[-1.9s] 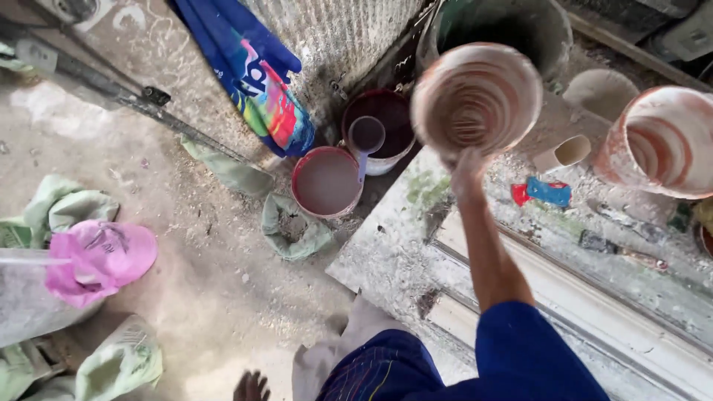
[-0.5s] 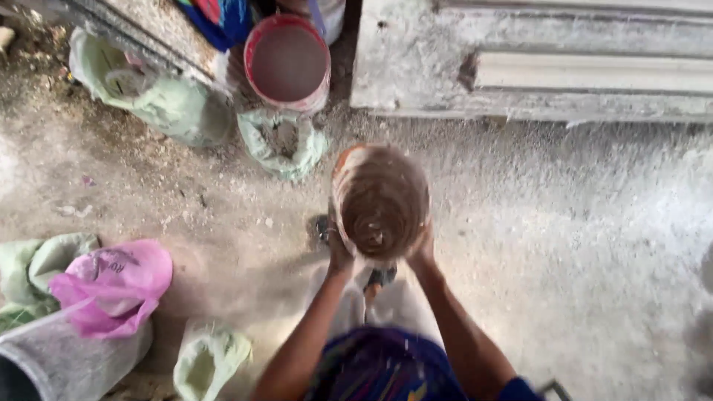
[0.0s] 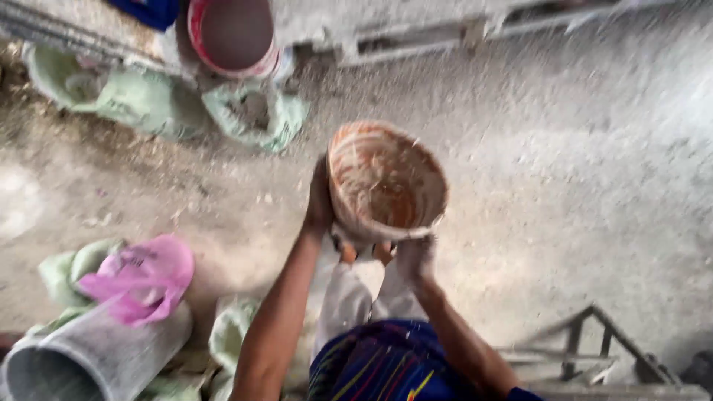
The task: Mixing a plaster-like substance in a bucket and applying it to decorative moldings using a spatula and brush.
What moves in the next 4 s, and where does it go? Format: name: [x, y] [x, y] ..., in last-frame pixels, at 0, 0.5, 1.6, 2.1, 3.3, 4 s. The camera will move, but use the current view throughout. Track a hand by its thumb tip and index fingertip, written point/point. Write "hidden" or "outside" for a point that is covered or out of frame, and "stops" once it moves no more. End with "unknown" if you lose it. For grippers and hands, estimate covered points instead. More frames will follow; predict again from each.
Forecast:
orange plastic bucket: [387, 184] [395, 213] [335, 240] [285, 264] [83, 27] outside
left hand: [316, 174]/[330, 159] [329, 197]/[337, 178] [239, 262]/[233, 224] [228, 254]/[210, 231] [29, 61]/[82, 65] [255, 12]/[249, 3]
right hand: [434, 252]/[425, 240] [473, 260]/[444, 241] [419, 214]/[386, 212] [299, 189]/[277, 208] [62, 75]/[56, 10] [330, 21]/[328, 28]

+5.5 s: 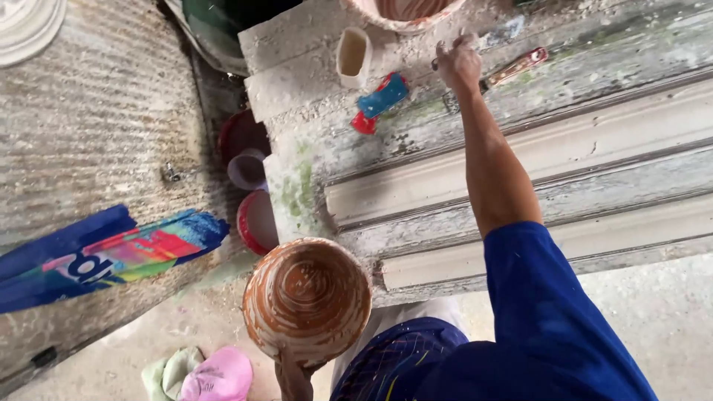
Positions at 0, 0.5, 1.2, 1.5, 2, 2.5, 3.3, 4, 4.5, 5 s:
orange plastic bucket: [308, 301] [305, 294] [308, 336] [321, 325] [321, 320] [324, 325] [314, 304] [312, 305] [307, 318] [308, 315]
gray plaster-coated putty knife: [488, 40] [419, 277] [341, 336] [335, 337] [343, 324] [339, 342] [343, 309] [328, 342] [364, 294] [337, 320]
left hand: [284, 342]/[281, 331] [262, 324]/[258, 305] [295, 375]/[282, 340] [304, 360]/[282, 333] [305, 355]/[283, 328] [306, 362]/[288, 333] [303, 345]/[290, 322] [301, 349]/[289, 326] [295, 356]/[283, 330] [295, 354]/[284, 331]
right hand: [444, 41]/[458, 41] [401, 302]/[400, 297] [345, 348]/[346, 333] [351, 353]/[352, 342] [349, 344]/[350, 324] [349, 360]/[354, 338] [371, 309]/[373, 292] [336, 359]/[341, 333] [362, 333]/[363, 312] [355, 338]/[348, 328]

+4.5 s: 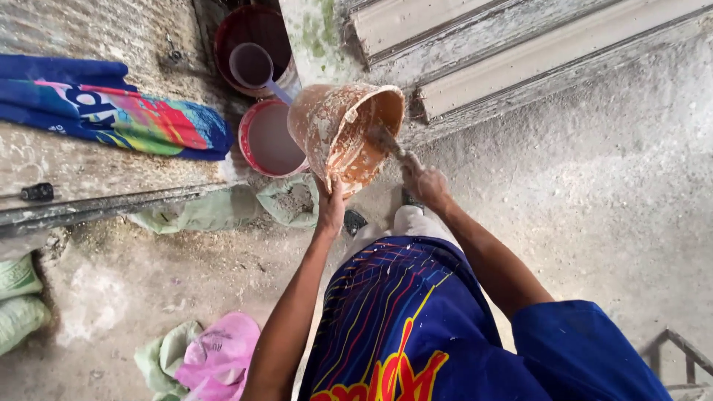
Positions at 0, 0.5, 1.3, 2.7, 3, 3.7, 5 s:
orange plastic bucket: [344, 136] [345, 132] [345, 136] [351, 119] [346, 128] stops
gray plaster-coated putty knife: [392, 147] [367, 176] hidden [394, 156] [388, 158] [375, 158] [351, 137]
left hand: [337, 170]/[314, 168] [336, 170]/[316, 169] [325, 171]/[309, 170] [329, 163]/[324, 164] [334, 169]/[322, 169] [328, 170]/[294, 163] [338, 166]/[303, 149]
right hand: [394, 188]/[392, 172] [389, 191]/[379, 185] [403, 178]/[410, 168] [394, 198]/[391, 180] [389, 202]/[390, 177] [387, 163]/[383, 152] [364, 154]/[356, 138]

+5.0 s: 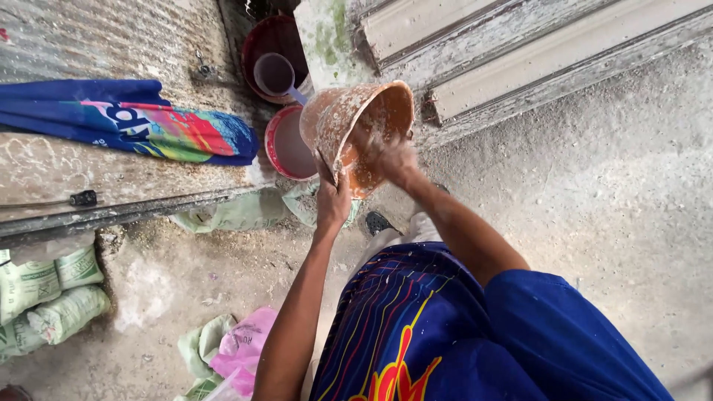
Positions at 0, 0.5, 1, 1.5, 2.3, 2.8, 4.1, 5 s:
orange plastic bucket: [356, 134] [363, 137] [370, 142] [375, 145] [383, 148] [391, 140] [392, 141] [397, 145]
gray plaster-coated putty knife: [368, 139] [366, 124] [361, 125] [357, 131] [383, 136] [392, 130] hidden hidden
left hand: [347, 169]/[315, 153] [340, 165]/[332, 169] [328, 168]/[323, 175] [329, 162]/[327, 171] [338, 160]/[336, 167] [347, 160]/[349, 151] [351, 171]/[345, 174] [366, 189]/[340, 163]
right hand: [381, 156]/[373, 139] [381, 150]/[371, 130] [361, 135]/[364, 124] [345, 156]/[353, 141] [374, 143]/[381, 137] [386, 152]/[389, 139] [381, 166]/[374, 151] [413, 161]/[420, 152]

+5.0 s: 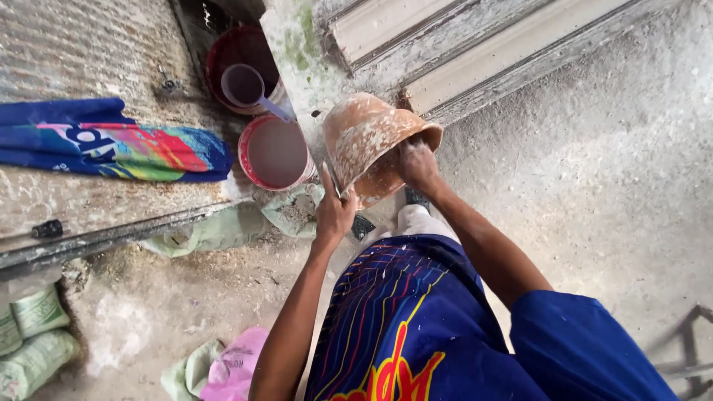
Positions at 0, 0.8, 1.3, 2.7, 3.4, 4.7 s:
orange plastic bucket: [377, 145] [367, 147] [349, 146] [348, 144] [342, 145] [292, 161]
gray plaster-coated putty knife: hidden [357, 184] [376, 146] [385, 159] [392, 158] [346, 171]
left hand: [351, 192]/[322, 169] [337, 188]/[313, 172] [336, 188]/[309, 177] [340, 184]/[321, 183] [326, 186]/[313, 190] [284, 208]/[290, 209]
right hand: [392, 161]/[397, 152] [360, 188]/[361, 194] [383, 170]/[388, 159] [389, 190]/[391, 179] [393, 198]/[397, 191] [368, 179]/[378, 184]

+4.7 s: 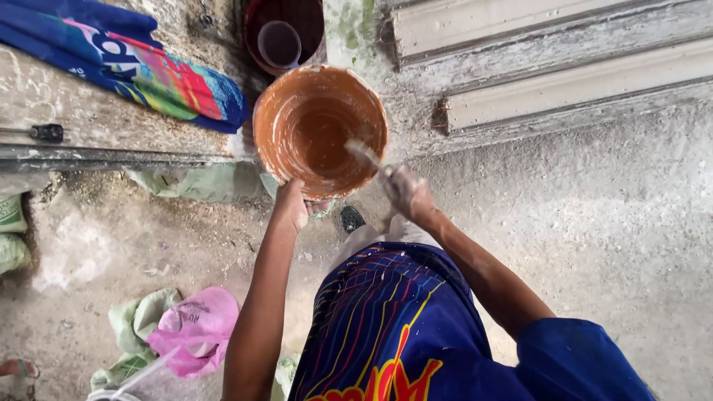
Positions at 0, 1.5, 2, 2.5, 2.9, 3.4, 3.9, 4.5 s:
orange plastic bucket: [321, 134] [228, 222] [237, 231] [253, 201] [312, 144] [376, 133] [379, 138] [364, 134]
gray plaster-coated putty knife: [371, 159] [342, 159] [334, 125] [341, 152] [388, 136] [382, 146] [378, 154] [377, 145]
left hand: [300, 178]/[304, 181] [237, 261]/[243, 259] [245, 270]/[252, 269] [252, 240]/[259, 240] [290, 192]/[282, 186] [352, 172]/[323, 155] [356, 172]/[330, 159] [349, 170]/[319, 155]
right hand: [390, 174]/[398, 181] [347, 156]/[354, 160] [346, 135]/[359, 133] [361, 171]/[355, 162] [387, 170]/[393, 159] [398, 140]/[407, 125] [379, 172]/[385, 161] [369, 167]/[374, 155]

